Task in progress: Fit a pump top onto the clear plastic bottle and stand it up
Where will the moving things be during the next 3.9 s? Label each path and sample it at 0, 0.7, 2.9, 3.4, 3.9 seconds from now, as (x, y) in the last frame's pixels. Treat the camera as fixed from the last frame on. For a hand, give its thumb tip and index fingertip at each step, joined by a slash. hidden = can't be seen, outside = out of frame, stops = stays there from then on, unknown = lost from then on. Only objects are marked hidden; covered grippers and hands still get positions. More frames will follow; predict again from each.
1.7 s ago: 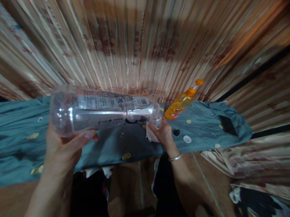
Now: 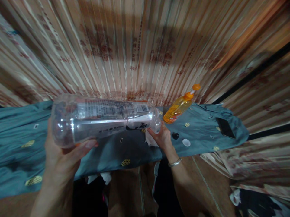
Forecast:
clear plastic bottle with silver label: (105, 119) (105, 120) (98, 118) (99, 118) (100, 117)

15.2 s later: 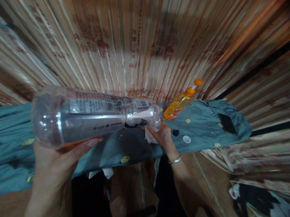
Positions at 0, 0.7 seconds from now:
left hand: (102, 138)/(57, 103) (102, 139)/(77, 109)

